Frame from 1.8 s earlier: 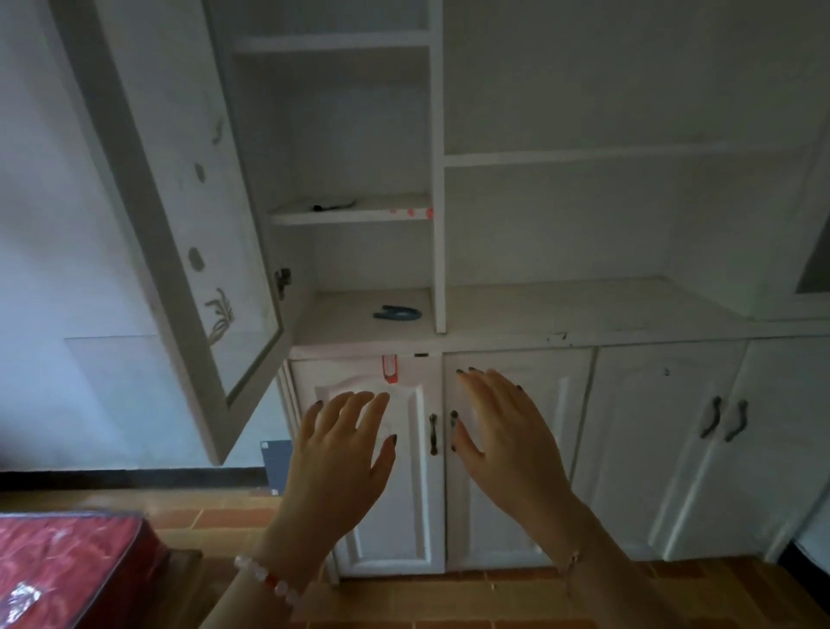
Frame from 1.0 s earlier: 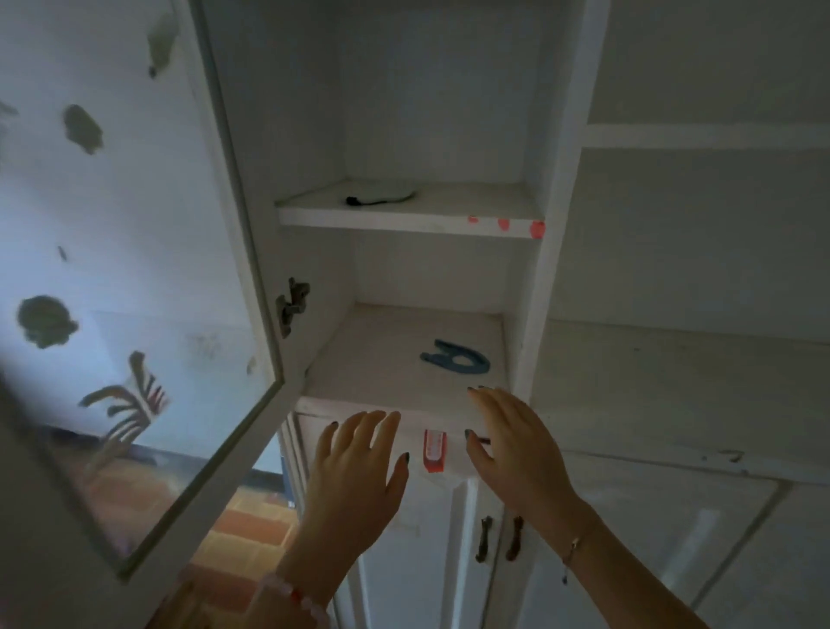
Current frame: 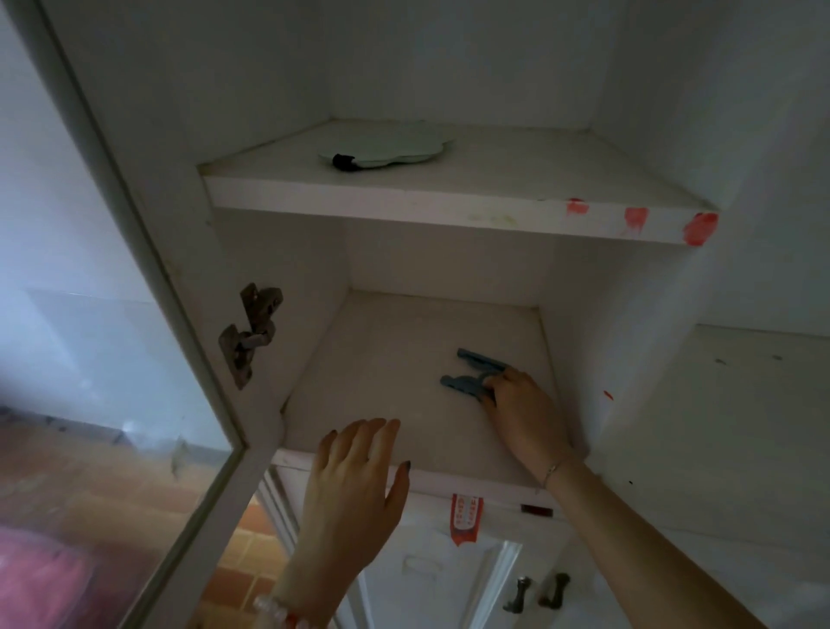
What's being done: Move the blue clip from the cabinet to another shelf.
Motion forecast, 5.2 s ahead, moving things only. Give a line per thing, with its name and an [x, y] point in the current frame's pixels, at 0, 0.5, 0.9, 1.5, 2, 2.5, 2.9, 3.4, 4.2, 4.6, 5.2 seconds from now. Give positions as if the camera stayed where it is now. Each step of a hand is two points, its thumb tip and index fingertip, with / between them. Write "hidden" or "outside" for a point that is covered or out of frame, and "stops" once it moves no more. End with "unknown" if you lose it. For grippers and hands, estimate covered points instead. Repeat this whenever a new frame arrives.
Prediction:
blue plastic clip: [480, 377] [483, 390] [494, 404] [572, 533] outside outside outside outside outside outside outside
left hand: [403, 463]/[393, 432] [397, 483]/[384, 447] [406, 498]/[393, 456] [535, 588]/[511, 475] outside/[725, 617] outside outside outside outside outside outside
right hand: [480, 386]/[483, 388] [487, 409]/[480, 397] [503, 450]/[500, 430] [599, 598]/[601, 569] outside outside outside outside outside outside outside

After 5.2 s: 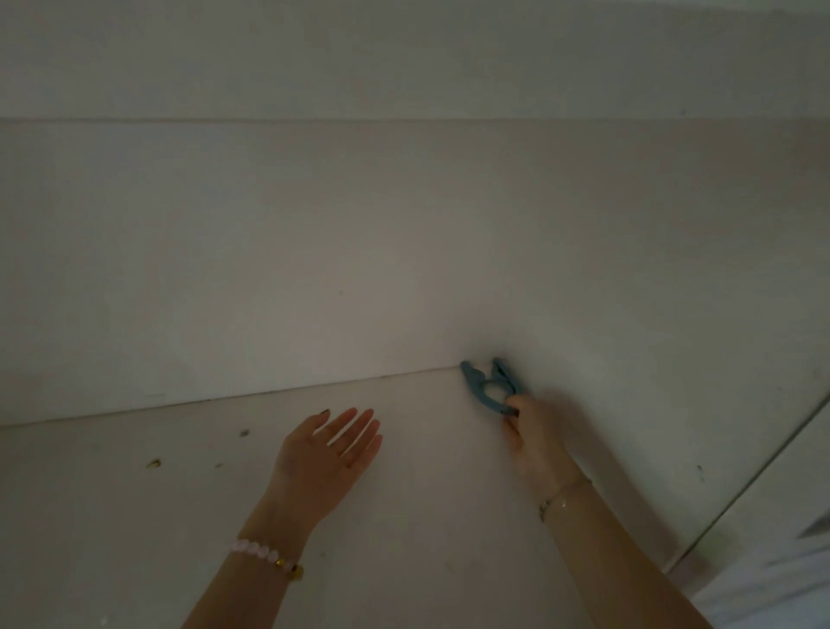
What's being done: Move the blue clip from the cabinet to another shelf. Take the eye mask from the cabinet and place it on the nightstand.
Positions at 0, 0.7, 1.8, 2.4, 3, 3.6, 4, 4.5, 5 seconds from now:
left hand: [341, 413]/[366, 411] [333, 421]/[347, 409] unknown
right hand: [503, 407]/[505, 399] [469, 411]/[474, 372] unknown

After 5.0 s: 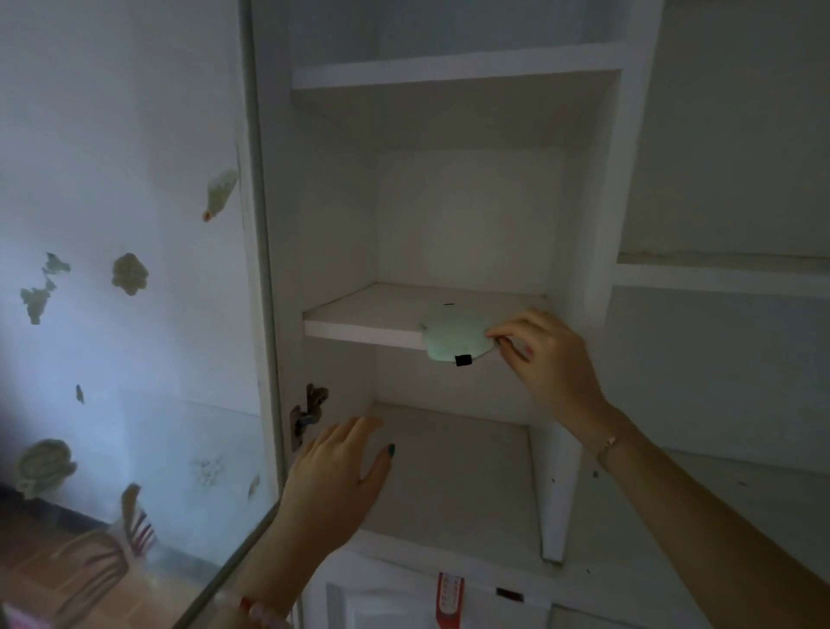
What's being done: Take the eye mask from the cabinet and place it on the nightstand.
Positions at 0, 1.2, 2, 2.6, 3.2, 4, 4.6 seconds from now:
pale green cloud-shaped eye mask: [458, 337] [501, 607] outside hidden hidden hidden hidden
left hand: [391, 440]/[388, 422] [401, 539]/[432, 535] unknown
right hand: [501, 337]/[494, 333] outside/[563, 625] outside unknown

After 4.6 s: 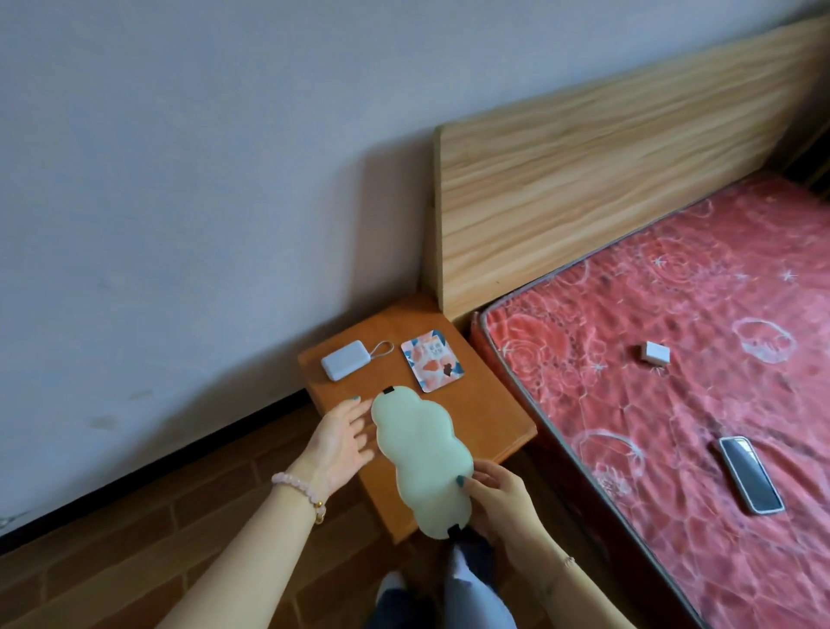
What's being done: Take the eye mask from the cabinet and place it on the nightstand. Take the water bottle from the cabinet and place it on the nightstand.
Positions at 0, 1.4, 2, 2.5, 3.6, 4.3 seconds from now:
pale green cloud-shaped eye mask: [423, 459] [398, 388] [399, 395] [399, 395] [399, 395] hidden
left hand: [360, 397]/[374, 399] [354, 383]/[362, 388] [365, 319]/[355, 308] [335, 329]/[325, 298] outside unknown
right hand: [460, 479]/[455, 466] [422, 396]/[427, 393] [443, 299]/[444, 292] [447, 304]/[455, 275] unknown

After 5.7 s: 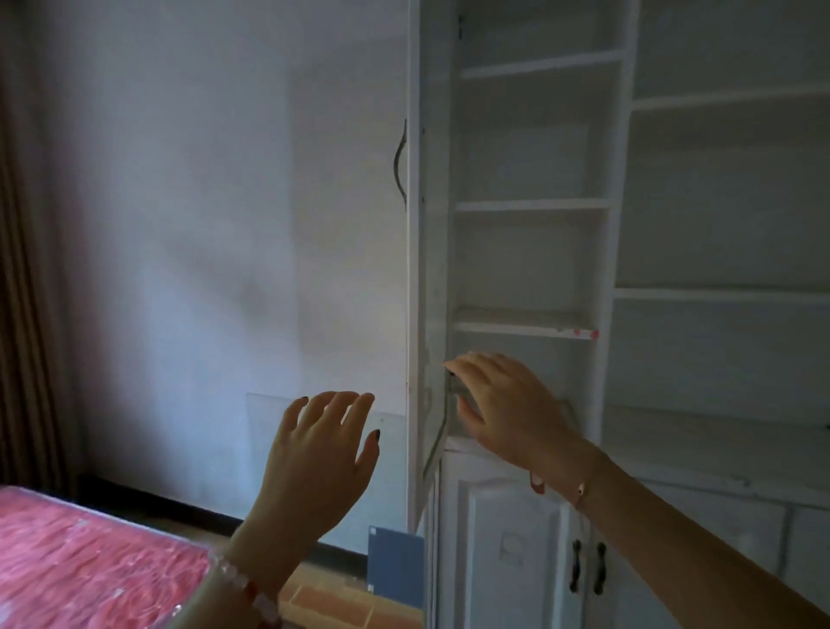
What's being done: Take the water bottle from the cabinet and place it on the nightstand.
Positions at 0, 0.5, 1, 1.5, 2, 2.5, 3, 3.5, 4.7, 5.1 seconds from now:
white glass cabinet door with red plant-like sticker: [432, 246] [432, 246] [440, 289] [490, 301] [526, 279] [517, 279] stops
left hand: [374, 433]/[360, 415] [390, 437]/[372, 427] [406, 434]/[390, 420] [465, 434]/[454, 420] [546, 422]/[540, 405] [569, 401]/[558, 393] [571, 410]/[565, 394] [565, 400]/[560, 389] outside/[812, 444] outside
right hand: [461, 395]/[452, 367] [430, 404]/[409, 382] [440, 401]/[426, 388] [530, 405]/[511, 387] [617, 393]/[607, 373] [621, 381]/[608, 367] [630, 390]/[629, 371] [646, 403]/[642, 400] outside outside

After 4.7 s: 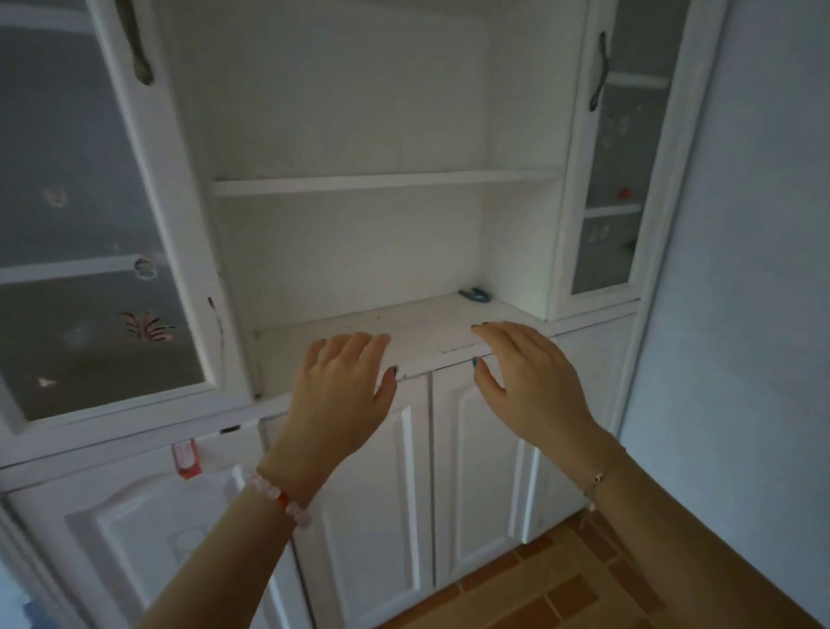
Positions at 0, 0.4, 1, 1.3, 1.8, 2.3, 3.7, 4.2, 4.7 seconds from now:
white glass cabinet door with cartoon stickers: [622, 143] [622, 143] [622, 143] [622, 143] [622, 143] [622, 143] [663, 140] [743, 135] [761, 138]
left hand: [386, 369]/[379, 349] [568, 349]/[547, 334] [619, 308]/[601, 303] [603, 285]/[587, 285] [583, 257]/[567, 257] [574, 240]/[557, 238] [626, 227]/[609, 229] [724, 242]/[701, 243] [779, 255]/[750, 255]
right hand: [481, 358]/[479, 334] [640, 348]/[627, 329] [671, 308]/[662, 299] [644, 283]/[642, 271] [614, 234]/[602, 229] [586, 177]/[576, 167] [694, 83]/[683, 73] [827, 79]/[816, 66] [808, 198]/[798, 174]

